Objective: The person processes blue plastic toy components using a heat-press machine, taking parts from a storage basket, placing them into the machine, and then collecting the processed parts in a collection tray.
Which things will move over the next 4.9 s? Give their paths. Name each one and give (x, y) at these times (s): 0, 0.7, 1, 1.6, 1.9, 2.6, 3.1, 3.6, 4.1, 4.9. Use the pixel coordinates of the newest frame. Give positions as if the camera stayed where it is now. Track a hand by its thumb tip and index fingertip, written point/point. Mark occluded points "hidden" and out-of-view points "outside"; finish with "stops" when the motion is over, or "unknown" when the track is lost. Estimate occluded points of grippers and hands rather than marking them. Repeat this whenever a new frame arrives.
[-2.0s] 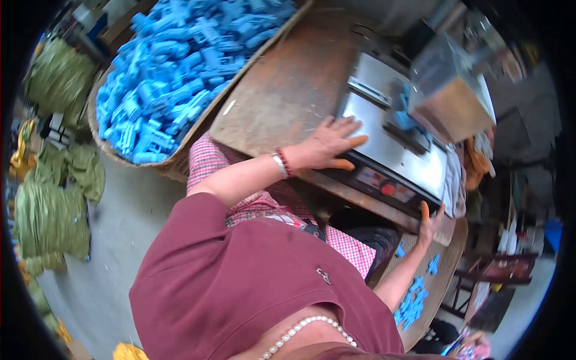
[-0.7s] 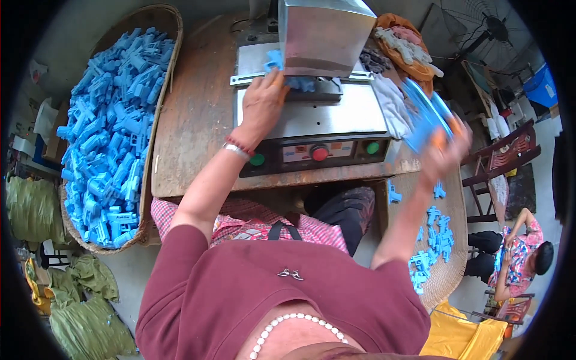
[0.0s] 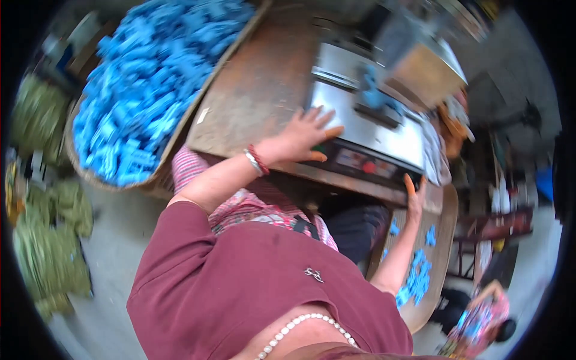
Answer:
blue plastic toy gun: (376, 94) hidden hidden (452, 247) hidden hidden hidden hidden hidden hidden
blue plastic toy gun: hidden (181, 60) (324, 82) (380, 98) (375, 92) (377, 97) (378, 100) (377, 91) (400, 125) hidden
blue plastic toy gun: hidden hidden hidden hidden hidden (179, 49) (335, 101) (321, 95) (343, 73) (365, 95)
left hand: (322, 156)/(340, 127) (185, 59)/(173, 57) (298, 100)/(297, 79) (371, 100)/(369, 89) (323, 154)/(337, 124) (179, 69)/(179, 63) (318, 114)/(318, 82) (300, 115)/(303, 96) (323, 86)/(325, 70) (310, 126)/(315, 96)
right hand: (406, 176)/(421, 172) (416, 156)/(423, 150) (398, 123)/(402, 112) (440, 193)/(454, 189) (407, 176)/(424, 172) (421, 173)/(434, 169) (395, 103)/(398, 96) (374, 109)/(393, 94) (391, 148)/(404, 131) (407, 175)/(420, 168)

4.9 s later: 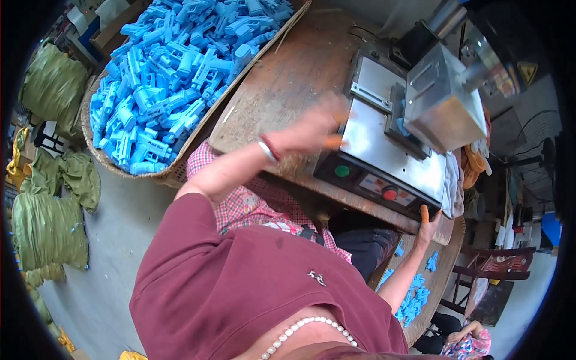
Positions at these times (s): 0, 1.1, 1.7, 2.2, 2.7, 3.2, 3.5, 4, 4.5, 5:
blue plastic toy gun: (402, 124) (421, 136) hidden hidden hidden hidden hidden hidden hidden hidden
blue plastic toy gun: hidden (384, 116) (411, 126) (436, 152) (462, 184) (483, 219) hidden hidden hidden hidden
blue plastic toy gun: hidden hidden hidden (230, 52) (363, 101) (396, 112) (411, 126) (408, 127) (406, 127) (404, 128)
blue plastic toy gun: hidden hidden hidden hidden hidden hidden hidden hidden (261, 26) (379, 138)
left hand: (342, 144)/(354, 115) (361, 131)/(366, 112) (360, 165)/(374, 141) (225, 66)/(237, 57) (347, 77)/(339, 88) (386, 124)/(392, 109) (402, 132)/(405, 115) (285, 61)/(295, 54) (259, 41)/(257, 31) (357, 154)/(371, 133)
right hand: (423, 207)/(437, 202) (432, 139)/(439, 138) (420, 205)/(432, 200) (434, 217)/(442, 215) (432, 156)/(434, 147) (479, 229)/(488, 228) (433, 214)/(445, 211) (432, 224)/(442, 221) (446, 204)/(452, 198) (439, 144)/(439, 141)

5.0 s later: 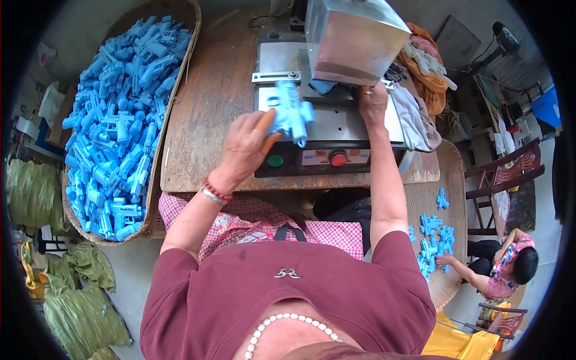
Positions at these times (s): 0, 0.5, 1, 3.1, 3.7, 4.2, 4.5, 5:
blue plastic toy gun: (290, 112) (284, 81) (321, 83) hidden hidden hidden hidden hidden
blue plastic toy gun: hidden hidden hidden (338, 77) (343, 85) (321, 79) (341, 85) (379, 101)
left hand: (278, 138)/(278, 112) (274, 104)/(269, 84) (317, 101)/(314, 80) (326, 77)/(328, 74) (323, 86)/(324, 76) (281, 155)/(284, 122) (194, 140)/(193, 119) (192, 100)/(186, 92)
right hand: (368, 82)/(367, 79) (343, 78)/(350, 73) (401, 152)/(418, 140) (401, 137)/(408, 130) (402, 161)/(406, 152) (389, 153)/(406, 141) (396, 151)/(406, 139) (389, 114)/(392, 104)

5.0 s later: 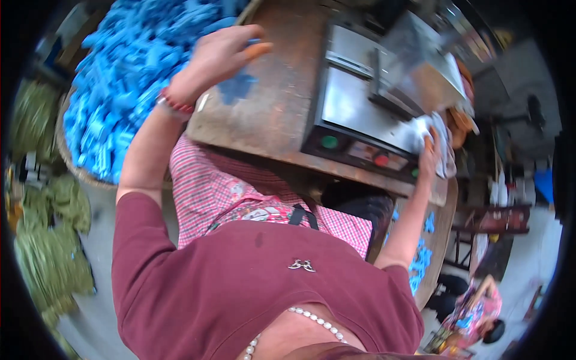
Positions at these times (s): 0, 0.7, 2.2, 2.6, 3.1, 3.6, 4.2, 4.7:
blue plastic toy gun: (440, 127) (474, 173) hidden hidden hidden hidden hidden hidden
blue plastic toy gun: (234, 83) (368, 77) hidden (448, 148) hidden hidden hidden hidden
blue plastic toy gun: hidden hidden (361, 100) (384, 83) (392, 85) (389, 87) (385, 89) (469, 218)
blue plastic toy gun: hidden hidden hidden hidden hidden (178, 77) (338, 87) (380, 81)
left hand: (266, 51)/(258, 41) (355, 95)/(357, 76) (331, 106)/(336, 84) (366, 91)/(370, 77) (333, 137)/(343, 105) (173, 91)/(185, 79) (356, 72)/(342, 44) (372, 95)/(376, 78)
right hand: (427, 136)/(431, 128) (471, 183)/(480, 180) (408, 114)/(410, 103) (462, 160)/(469, 156) (412, 167)/(425, 160) (423, 177)/(433, 173) (402, 97)/(405, 92) (467, 230)/(476, 229)

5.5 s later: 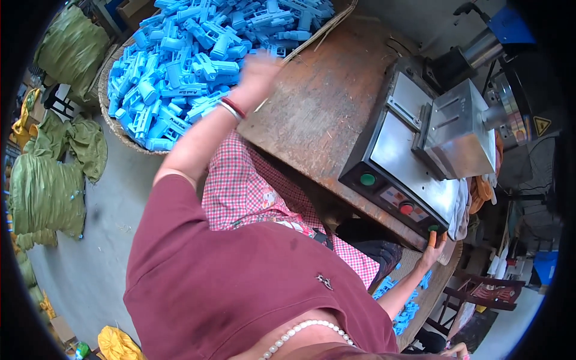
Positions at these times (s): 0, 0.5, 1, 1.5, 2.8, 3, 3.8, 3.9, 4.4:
blue plastic toy gun: hidden (394, 106) (424, 134) (434, 146) (475, 187) (478, 277) hidden hidden hidden
blue plastic toy gun: hidden hidden hidden hidden (421, 129) (437, 150) (426, 144) (425, 143) (418, 140)
blue plastic toy gun: hidden hidden hidden hidden hidden hidden (228, 33) (246, 27) (385, 115)
left hand: (275, 81)/(283, 71) (373, 98)/(367, 79) (400, 144)/(412, 130) (382, 168)/(398, 143) (403, 145)/(413, 131) (428, 146)/(432, 136) (235, 45)/(244, 36) (244, 38)/(252, 29) (372, 139)/(382, 125)
right hand: (435, 231)/(443, 228) (449, 190)/(454, 181) (467, 189)/(475, 188) (428, 228)/(437, 224) (470, 191)/(477, 191) (470, 264)/(478, 264) (435, 239)/(443, 238) (439, 236)/(448, 235) (441, 158)/(444, 152)

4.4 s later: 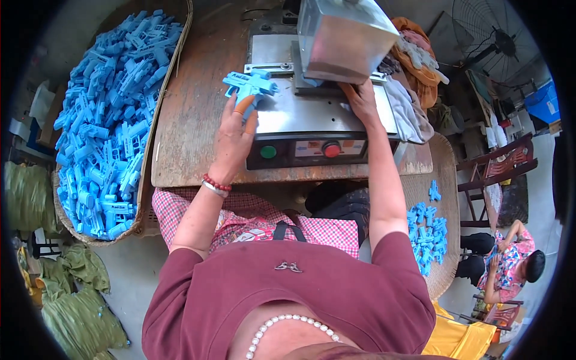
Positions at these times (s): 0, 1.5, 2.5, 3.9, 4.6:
blue plastic toy gun: (250, 87) hidden (454, 209) hidden hidden
blue plastic toy gun: hidden (128, 101) (331, 78) hidden (316, 85)
left hand: (254, 116)/(253, 98) (134, 116)/(138, 100) (316, 83)/(317, 70) (180, 78)/(183, 65) (259, 102)/(251, 83)
right hand: (348, 82)/(347, 73) (403, 139)/(413, 129) (444, 200)/(450, 197) (395, 154)/(407, 143) (352, 86)/(353, 77)

